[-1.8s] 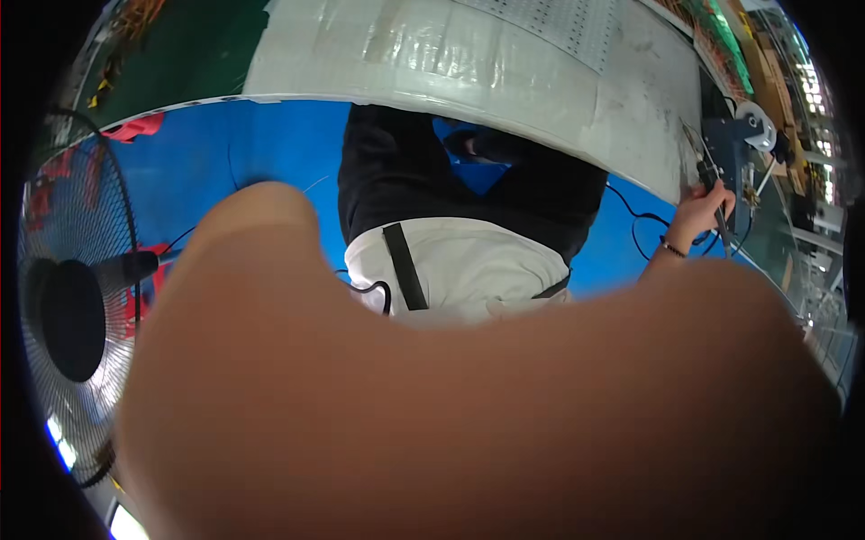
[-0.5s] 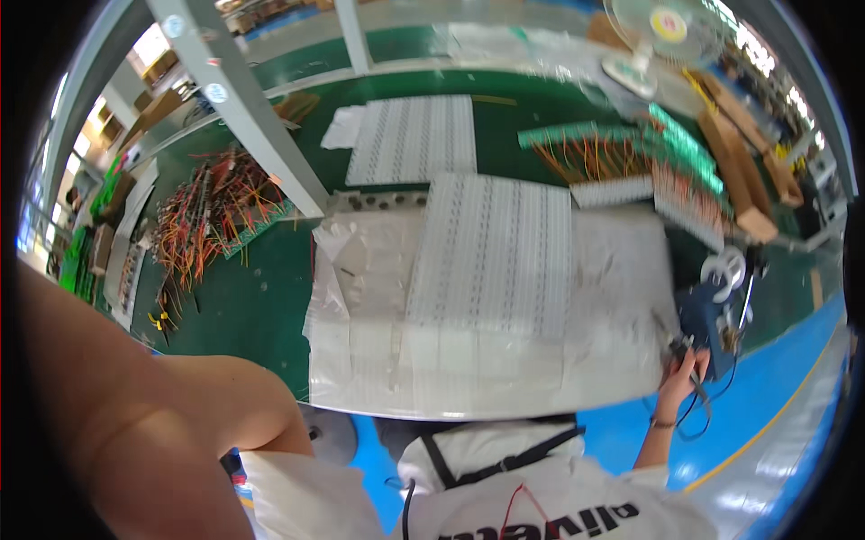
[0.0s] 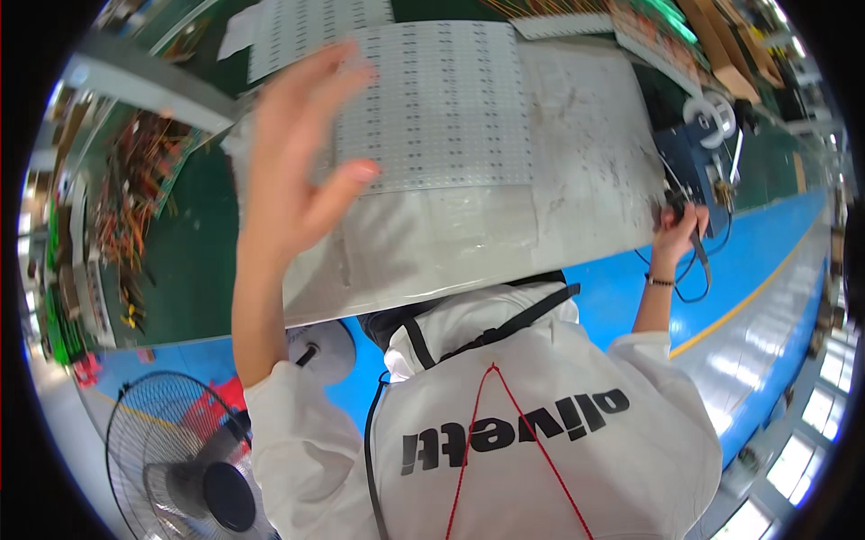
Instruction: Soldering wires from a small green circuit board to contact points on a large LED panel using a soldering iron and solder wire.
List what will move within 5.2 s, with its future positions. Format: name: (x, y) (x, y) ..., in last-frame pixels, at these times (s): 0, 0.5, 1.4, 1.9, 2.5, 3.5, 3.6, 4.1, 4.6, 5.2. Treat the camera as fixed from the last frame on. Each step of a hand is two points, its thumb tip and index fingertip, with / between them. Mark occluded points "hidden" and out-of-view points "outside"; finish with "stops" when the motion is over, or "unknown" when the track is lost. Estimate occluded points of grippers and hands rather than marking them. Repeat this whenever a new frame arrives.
large white LED panel: (435, 105) (429, 145) (428, 174) (429, 174) (429, 174) (429, 174) (429, 174) (429, 174) (454, 180) (466, 196)
green circuit board strip with colored wires: (172, 178) (172, 178) (172, 178) (172, 178) (172, 178) (145, 198) (135, 225) (394, 165) (479, 225) (350, 176)
soldering iron with black handle: (680, 208) (678, 209) (678, 208) (678, 208) (675, 204) (668, 206) (669, 207) (676, 198) (687, 128) (554, 57)
left hand: (367, 172)/(342, 73) (432, 275)/(430, 210) (441, 271)/(428, 232) (463, 529)/(503, 523) (418, 480)/(462, 444) (154, 194)/(141, 178) (142, 222)/(127, 213) (365, 200)/(360, 164) (452, 230)/(468, 207) (335, 139)/(353, 114)
right hand: (691, 203)/(692, 219) (685, 203)/(687, 218) (687, 208)/(692, 222) (686, 204)/(687, 217) (687, 196)/(687, 213) (682, 201)/(677, 216) (683, 202)/(678, 216) (689, 187)/(684, 205) (694, 129)/(699, 131) (573, 48)/(573, 63)

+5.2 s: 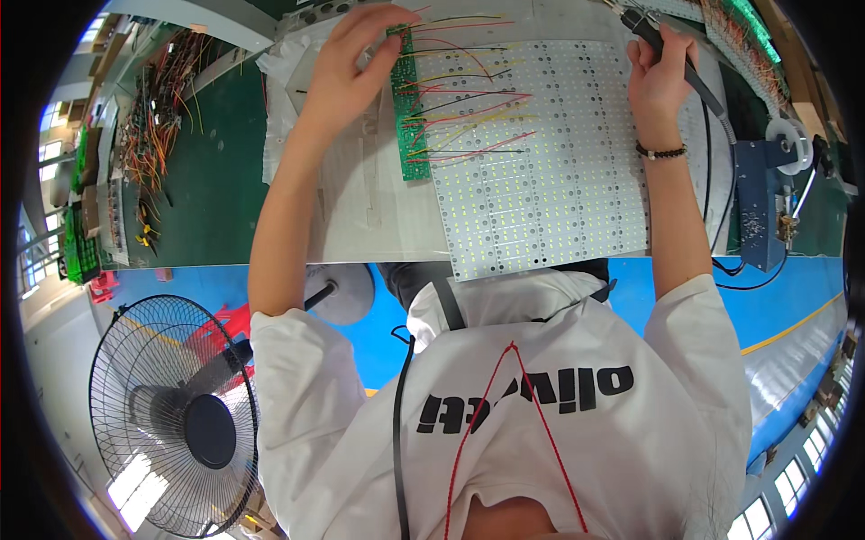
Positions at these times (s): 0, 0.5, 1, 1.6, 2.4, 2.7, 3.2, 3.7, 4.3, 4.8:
green circuit board strip with colored wires: (407, 104) (357, 140) (359, 155) (345, 114) (357, 153) (358, 159) (372, 183) stops
soldering iron with black handle: (651, 35) (649, 44) (652, 41) (642, 48) (613, 38) (614, 44) (609, 53) (583, 60) (574, 79) (569, 79)
left hand: (397, 62)/(423, 38) (360, 75)/(369, 42) (400, 67)/(398, 57) (462, 180)/(487, 127) (364, 49)/(365, 40) (405, 67)/(398, 60) (420, 64)/(416, 58) (448, 72)/(444, 69) stops
right hand: (673, 32)/(670, 47) (669, 42)/(666, 57) (669, 40)/(669, 61) (663, 43)/(667, 71) (632, 29)/(642, 54) (633, 35)/(644, 64) (626, 41)/(642, 73) (606, 48)/(625, 76) (595, 67)/(612, 89) (589, 66)/(606, 87)

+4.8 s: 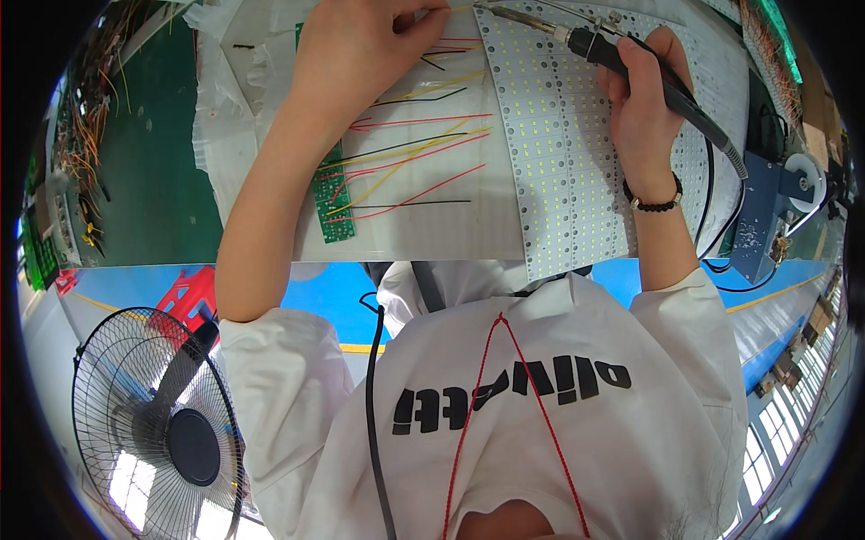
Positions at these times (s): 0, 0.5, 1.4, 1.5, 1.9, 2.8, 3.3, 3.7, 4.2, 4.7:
soldering iron with black handle: (597, 49) (612, 47) (608, 54) (611, 60) (608, 65) (629, 52) (608, 59) (606, 63) (603, 61) (611, 59)
left hand: (440, 18)/(437, 9) (439, 20)/(437, 10) (449, 29)/(438, 21) stops
right hand: (626, 41)/(641, 69) (637, 41)/(652, 72) (637, 48)/(651, 78) (640, 53)/(653, 82) (639, 58)/(653, 87) (656, 49)/(670, 80) (635, 53)/(649, 83) (630, 54)/(646, 84) (629, 54)/(645, 83) (637, 54)/(648, 83)

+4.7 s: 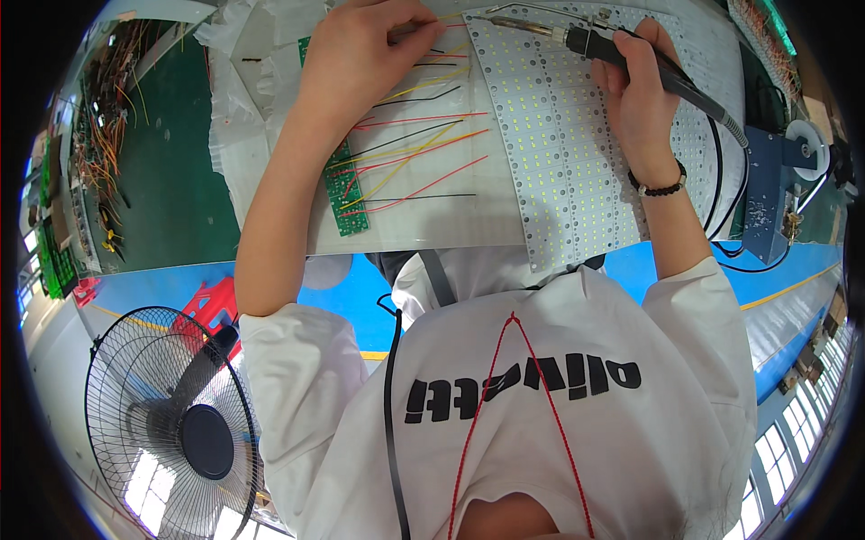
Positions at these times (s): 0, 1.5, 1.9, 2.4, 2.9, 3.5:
green circuit board strip with colored wires: (341, 158) (341, 158) (332, 144) (338, 166) (345, 186) (347, 179)
left hand: (437, 29)/(425, 22) (295, 74)/(301, 52) (341, 85)/(346, 57) (383, 66)/(397, 51) (410, 51)/(414, 42) (430, 44)/(429, 31)

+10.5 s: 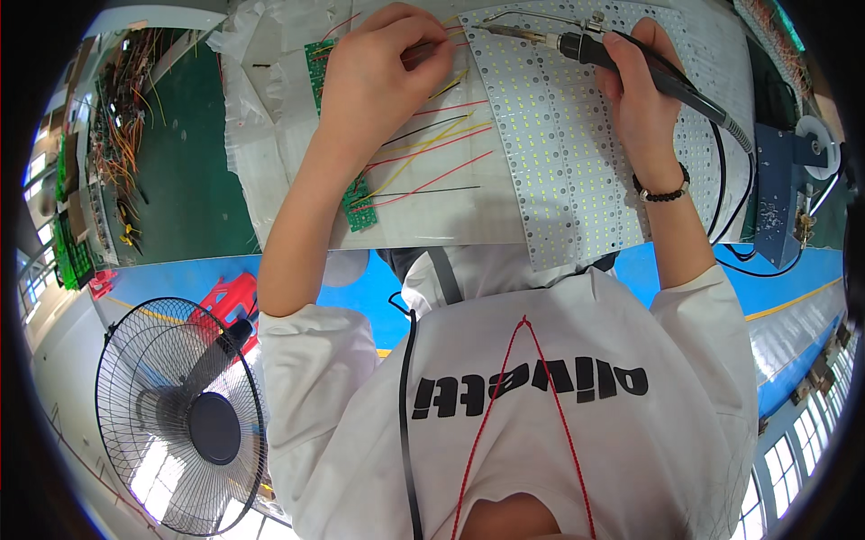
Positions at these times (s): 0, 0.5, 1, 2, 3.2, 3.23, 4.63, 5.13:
green circuit board strip with colored wires: (357, 189) (357, 189) (357, 189) (343, 135) (322, 67) (323, 65) (328, 84) (328, 84)
soldering iron with black handle: (587, 49) (582, 49) (575, 52) (587, 48) (589, 42) (588, 41) (598, 50) (603, 77)
left hand: (447, 49)/(446, 38) (456, 42)/(447, 32) (456, 40)/(443, 32) (325, 94)/(314, 71) (440, 70)/(444, 55) (438, 68)/(441, 55) (460, 58)/(456, 46) (466, 60)/(460, 46)
right hand: (613, 38)/(632, 64) (604, 38)/(625, 64) (595, 41)/(618, 66) (610, 35)/(629, 63) (614, 32)/(631, 61) (613, 32)/(631, 61) (627, 40)/(646, 70) (628, 65)/(644, 92)

